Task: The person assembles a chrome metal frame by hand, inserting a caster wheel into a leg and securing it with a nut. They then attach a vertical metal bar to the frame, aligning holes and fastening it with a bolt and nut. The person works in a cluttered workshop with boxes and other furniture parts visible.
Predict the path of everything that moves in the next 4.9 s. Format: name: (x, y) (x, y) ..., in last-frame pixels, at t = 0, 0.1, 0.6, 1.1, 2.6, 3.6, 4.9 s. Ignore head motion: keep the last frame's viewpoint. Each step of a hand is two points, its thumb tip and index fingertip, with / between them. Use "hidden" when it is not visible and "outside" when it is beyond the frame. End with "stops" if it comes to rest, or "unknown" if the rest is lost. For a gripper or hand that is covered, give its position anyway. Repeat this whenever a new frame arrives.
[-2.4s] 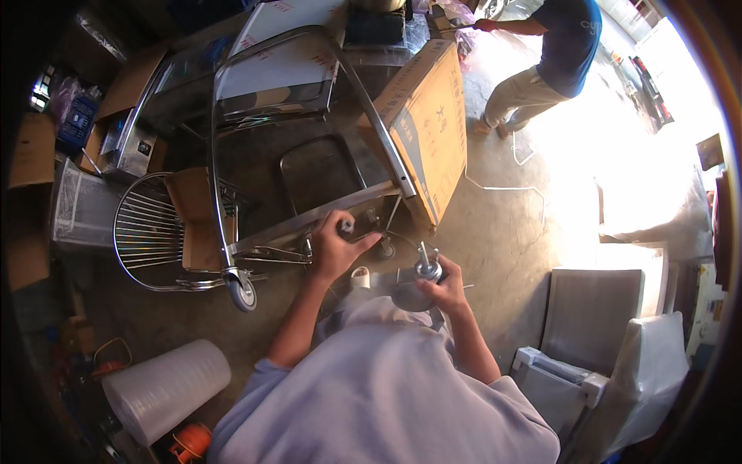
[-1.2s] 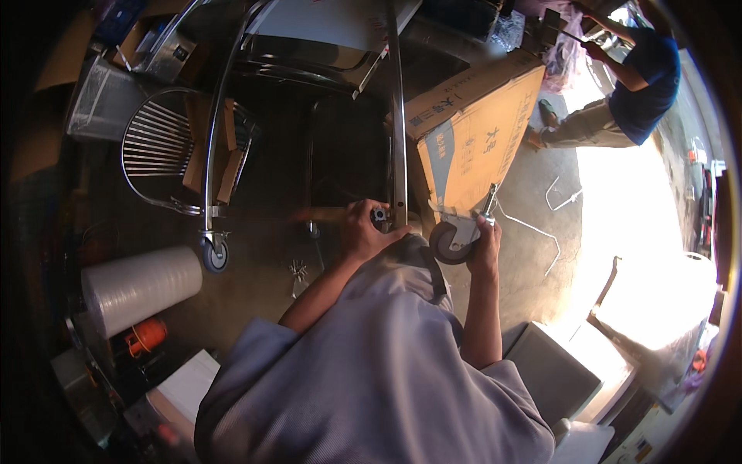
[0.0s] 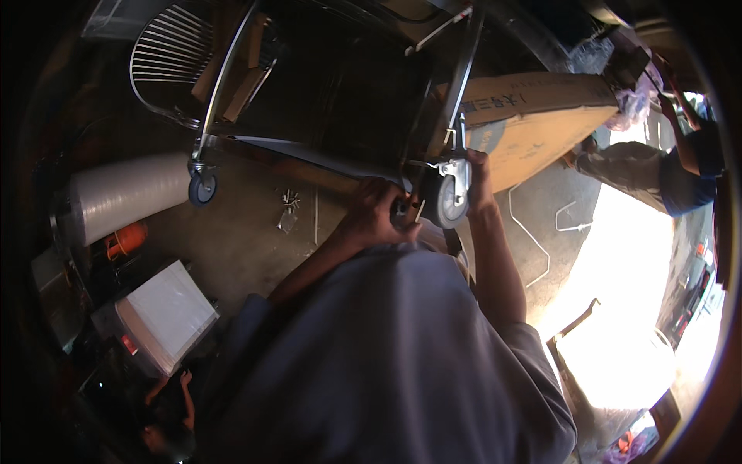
grey caster wheel with brake: (450, 188) (453, 187) (447, 195) (444, 195) (487, 237) (373, 292) (356, 333)
black plastic tube insert: (401, 211) (405, 206) (400, 209) (399, 206) (355, 198) (325, 274) (329, 325)
left hand: (415, 222)/(405, 197) (417, 223)/(408, 194) (410, 233)/(404, 198) (411, 229)/(404, 193) (361, 207)/(363, 181) (315, 279)/(298, 243) (332, 332)/(317, 302)
right hand: (471, 151)/(443, 152) (473, 150)/(444, 151) (465, 154)/(439, 157) (467, 152)/(439, 155) (512, 210)/(469, 193) (376, 313)/(390, 278) (355, 351)/(366, 321)

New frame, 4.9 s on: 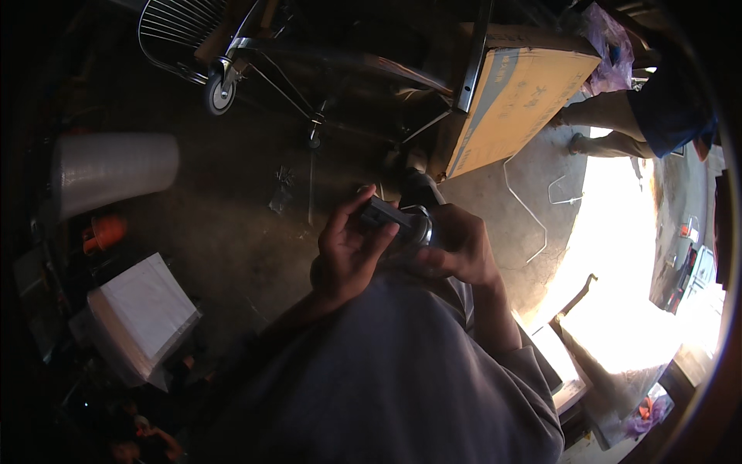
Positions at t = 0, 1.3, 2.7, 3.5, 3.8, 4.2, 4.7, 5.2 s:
grey caster wheel with brake: (415, 234) (411, 270) (413, 218) (418, 172) (407, 177) (369, 201) (381, 171) (415, 201)
black plastic tube insert: (385, 216) (393, 201) (442, 172) (446, 150) (427, 139) (400, 124) (366, 108) (429, 137)
metal hex key: hidden (417, 203) (457, 174) (464, 159) (473, 169) outside hidden hidden
left hand: (390, 227)/(370, 184) (402, 222)/(386, 171) (449, 54)/(429, 43) (477, 125)/(480, 112) (442, 138)/(439, 137) (370, 144)/(369, 139) (359, 117)/(359, 106) (439, 140)/(441, 128)
right hand: (419, 254)/(423, 221) (432, 228)/(405, 226) (447, 179)/(437, 182) (449, 157)/(445, 158) (477, 164)/(452, 158) outside (419, 18)/(421, 16) (431, 198)/(442, 182)

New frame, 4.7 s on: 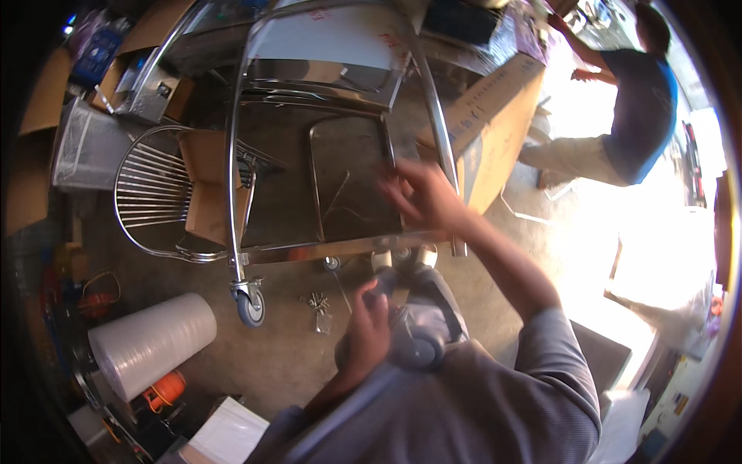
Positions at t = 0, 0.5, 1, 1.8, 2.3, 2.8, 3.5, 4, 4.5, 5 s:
grey caster wheel with brake: (419, 334) (452, 345) (460, 373) (470, 378) (464, 378) (459, 378) (465, 381) (460, 375) (465, 370) (483, 382)
black plastic tube insert: (383, 285) (443, 294) (469, 327) (464, 336) (461, 332) (462, 332) (470, 335) (461, 332) (455, 331) (465, 346)
left hand: (382, 299)/(376, 283) (453, 296)/(449, 276) (477, 335)/(477, 308) (472, 344)/(465, 318) (463, 340)/(462, 315) (464, 342)/(459, 314) (474, 344)/(467, 318) (467, 342)/(461, 313) (467, 345)/(455, 309) (466, 360)/(466, 323)
right hand: (390, 189)/(389, 180) (463, 341)/(465, 315) (477, 358)/(456, 333) (474, 353)/(461, 336) (469, 347)/(458, 336) (466, 349)/(463, 337) (481, 352)/(484, 332) (472, 358)/(483, 330) (459, 393)/(473, 338) (479, 353)/(463, 342)

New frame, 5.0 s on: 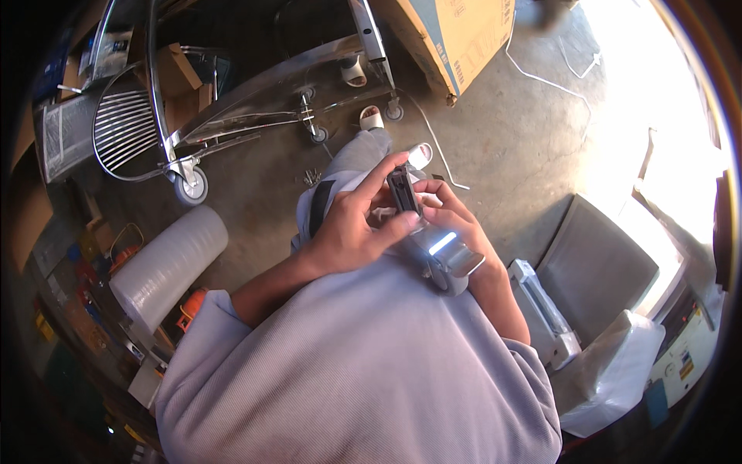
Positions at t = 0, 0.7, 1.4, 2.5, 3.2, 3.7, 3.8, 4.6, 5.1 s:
grey caster wheel with brake: (443, 255) (420, 260) (424, 255) (409, 177) (410, 154) (398, 143) (396, 136) (395, 117) (404, 119)
black plastic tube insert: (403, 191) (387, 199) (386, 194) (384, 111) (389, 94) (386, 89) (385, 86) hidden hidden
chrome U-shaped tube frame: (362, 16) (362, 16) (362, 16) (362, 16) outside outside outside outside outside
left hand: (406, 214)/(403, 156) (384, 213)/(386, 167) (385, 209)/(385, 162) outside outside outside outside outside outside
right hand: (429, 205)/(414, 190) (410, 227)/(400, 203) (400, 210)/(393, 206) (395, 124)/(390, 127) (398, 105)/(390, 109) (392, 93)/(385, 98) (391, 90)/(384, 95) (392, 80)/(395, 66) (398, 85)/(386, 74)

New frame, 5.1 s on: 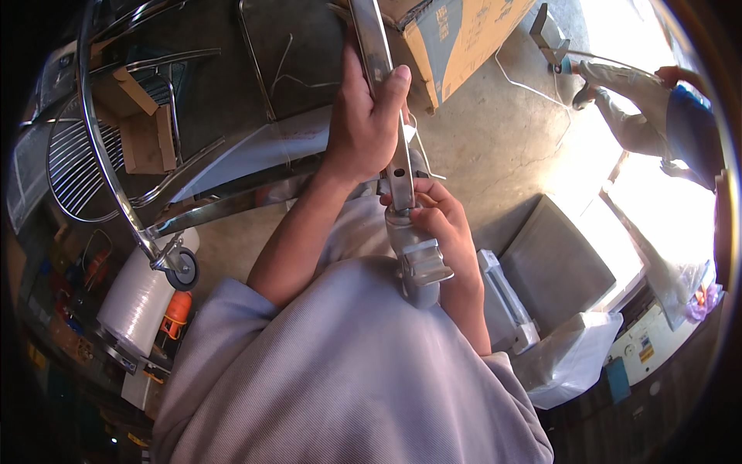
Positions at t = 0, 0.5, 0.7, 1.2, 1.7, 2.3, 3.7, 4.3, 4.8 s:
grey caster wheel with brake: (419, 261) (424, 253) (426, 255) (432, 244) (444, 246) (526, 171) hidden (502, 147) (404, 201)
chrome U-shaped tube frame: (376, 56) (376, 55) (377, 57) (378, 50) outside outside hidden (407, 16) outside
small metal bolt: hidden hidden hidden hidden hidden hidden (297, 186) (293, 268) (236, 205)
left hand: (408, 71)/(373, 26) (408, 72)/(381, 30) (410, 74)/(384, 32) (412, 67)/(371, 30) (348, 229)/(337, 212) (312, 208)/(315, 205) (301, 179)/(300, 179) (291, 266)/(292, 261) (240, 214)/(249, 195)
right hand: (414, 212)/(399, 187) (418, 207)/(394, 184) (421, 208)/(394, 186) (441, 174)/(403, 177) (443, 177)/(413, 171) (489, 119)/(475, 108) (420, 98)/(419, 89) (483, 105)/(463, 102) (403, 145)/(383, 132)

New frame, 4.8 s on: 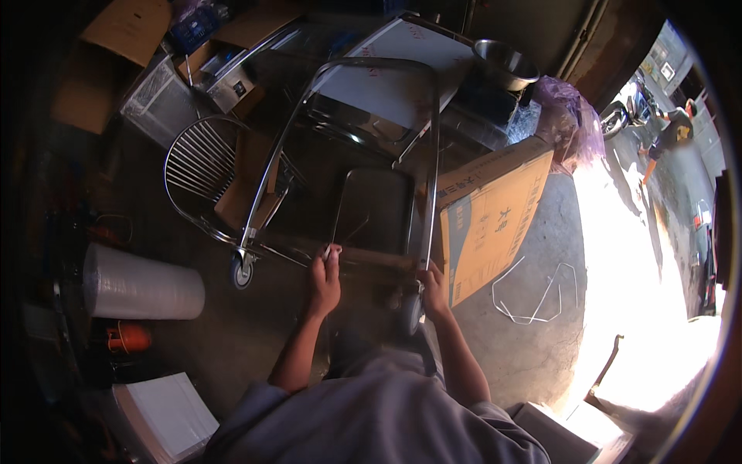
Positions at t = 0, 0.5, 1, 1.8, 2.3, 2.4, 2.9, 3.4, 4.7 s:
grey caster wheel with brake: (413, 309) (412, 315) (406, 319) stops
chrome U-shaped tube frame: (434, 174) (433, 170) (431, 176) (432, 174) (427, 187) (428, 188) (427, 196) stops
metal hex key: hidden hidden hidden hidden (401, 118) (410, 131) (403, 254) (400, 255) hidden
small metal bolt: (332, 249) (391, 126) (390, 129) hidden hidden hidden (421, 263) (422, 265) hidden
left hand: (333, 253)/(339, 252) (393, 130)/(390, 127) (394, 132)/(392, 132) (387, 109)/(386, 111) (406, 124)/(401, 116) (407, 143)/(405, 132) (418, 274)/(423, 256) (418, 271)/(425, 254) (399, 292)/(417, 294)
right hand: (424, 271)/(415, 263) (422, 278)/(416, 265) (420, 276)/(416, 264) (419, 281)/(419, 267) (421, 276)/(421, 266) (425, 274)/(421, 267) (434, 273)/(423, 268) (433, 269)/(423, 265) (424, 270)/(443, 257)

